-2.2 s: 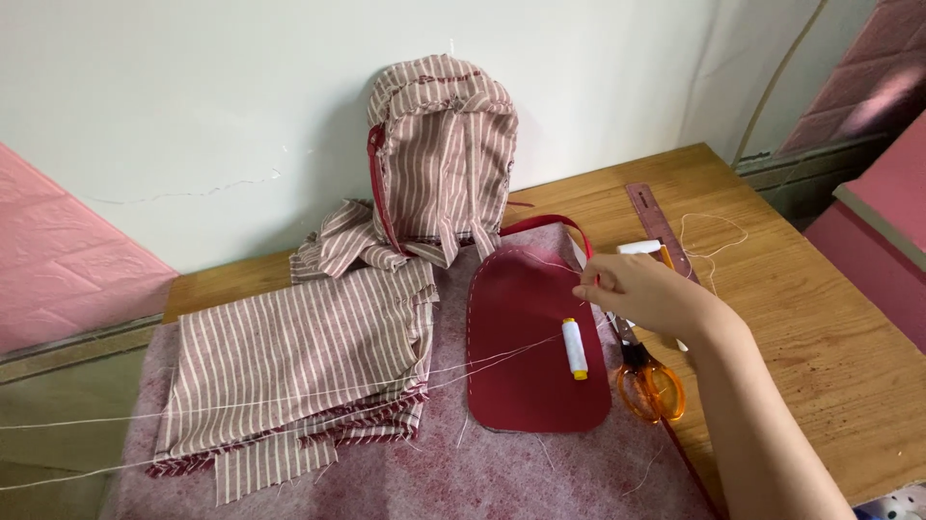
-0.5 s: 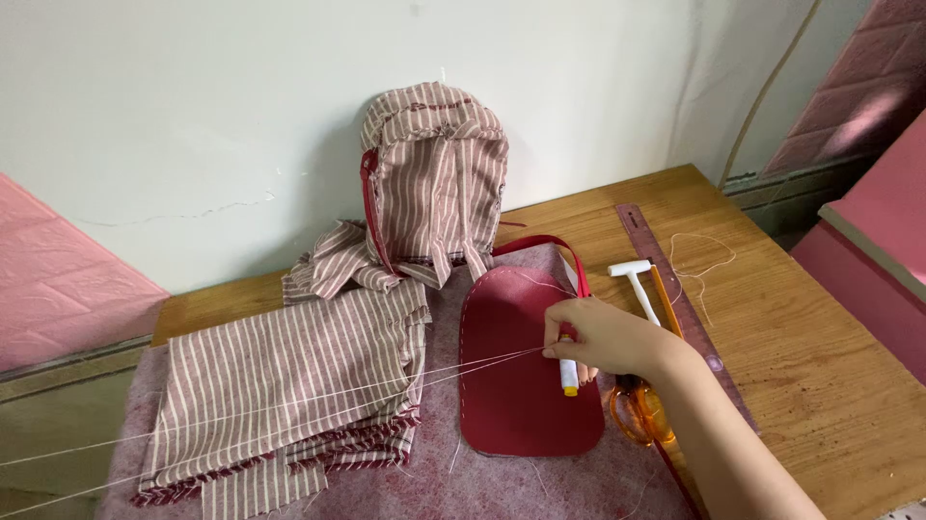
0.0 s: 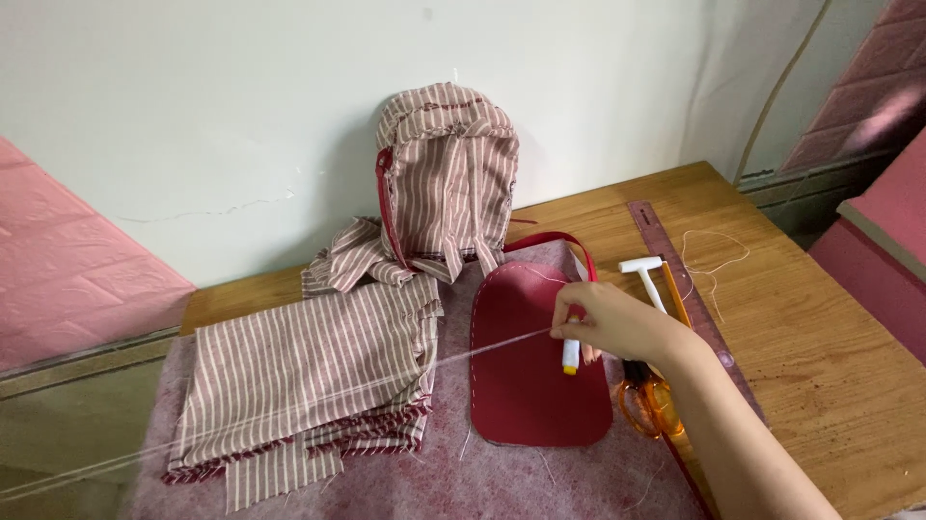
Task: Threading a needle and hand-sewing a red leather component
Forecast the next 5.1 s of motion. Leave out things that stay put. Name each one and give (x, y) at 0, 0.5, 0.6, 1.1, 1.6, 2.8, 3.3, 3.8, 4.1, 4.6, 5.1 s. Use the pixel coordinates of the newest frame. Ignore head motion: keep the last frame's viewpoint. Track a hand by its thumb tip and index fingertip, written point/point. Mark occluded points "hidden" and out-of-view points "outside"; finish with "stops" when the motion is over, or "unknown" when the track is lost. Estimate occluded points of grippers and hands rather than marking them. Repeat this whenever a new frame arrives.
length of white thread: (311, 403) (480, 398) (484, 408) (448, 447) (464, 435) (476, 422) (470, 416) (456, 411) (457, 414) (462, 418) (464, 418)
white thread spool with yellow ends: (572, 348) (565, 342) (568, 340) (587, 330) stops
right hand: (560, 330)/(563, 327) (548, 327)/(549, 328) (552, 324)/(550, 330) (578, 304)/(535, 290) (553, 325)/(510, 298) (528, 311)/(522, 309) (500, 336)/(503, 341) (490, 343)/(494, 346) (487, 350)/(488, 351) (480, 356)/(475, 350) (490, 346)/(497, 352)

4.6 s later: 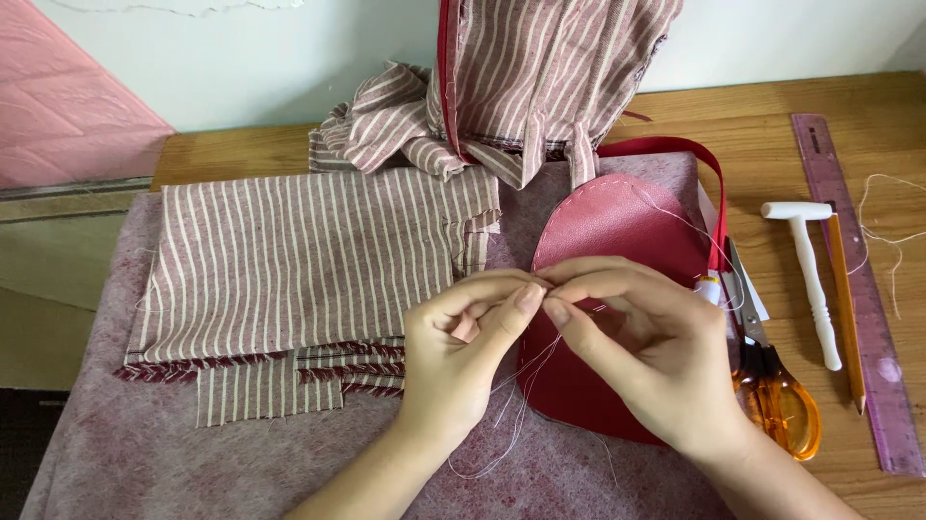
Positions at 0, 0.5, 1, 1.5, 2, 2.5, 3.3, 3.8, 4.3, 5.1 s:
sewing needle: (556, 292) (557, 285) (560, 282) (565, 281) (565, 282) (571, 283) stops
left hand: (532, 299)/(541, 288) (529, 305)/(498, 233) (534, 311)/(507, 240) (534, 307)/(512, 245) (535, 309)/(517, 251) (537, 311)/(518, 251) (540, 314)/(522, 254) stops
right hand: (559, 315)/(553, 305) (574, 302)/(585, 312) (573, 298)/(584, 306) (577, 294)/(579, 297) (580, 296)/(587, 300) (581, 296)/(593, 302) (578, 300)/(597, 308) (577, 299)/(594, 313) stops

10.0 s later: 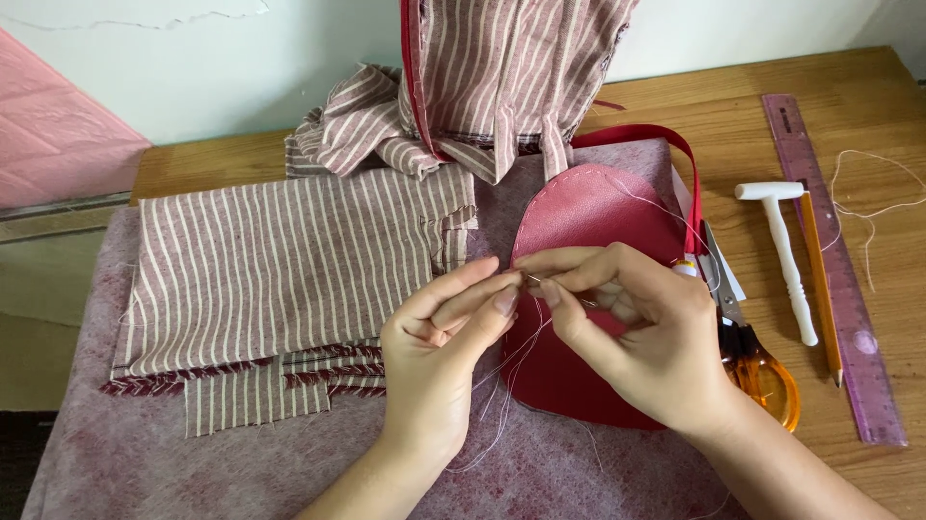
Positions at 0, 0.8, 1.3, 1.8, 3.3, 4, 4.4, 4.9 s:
left hand: (506, 302)/(495, 263) (510, 305)/(499, 266) (508, 300)/(501, 261) (509, 303)/(501, 261) (505, 295)/(517, 283) stops
right hand: (549, 297)/(557, 301) (552, 295)/(553, 293) (555, 294)/(553, 294) (558, 292)/(558, 288) (547, 312)/(549, 301) stops

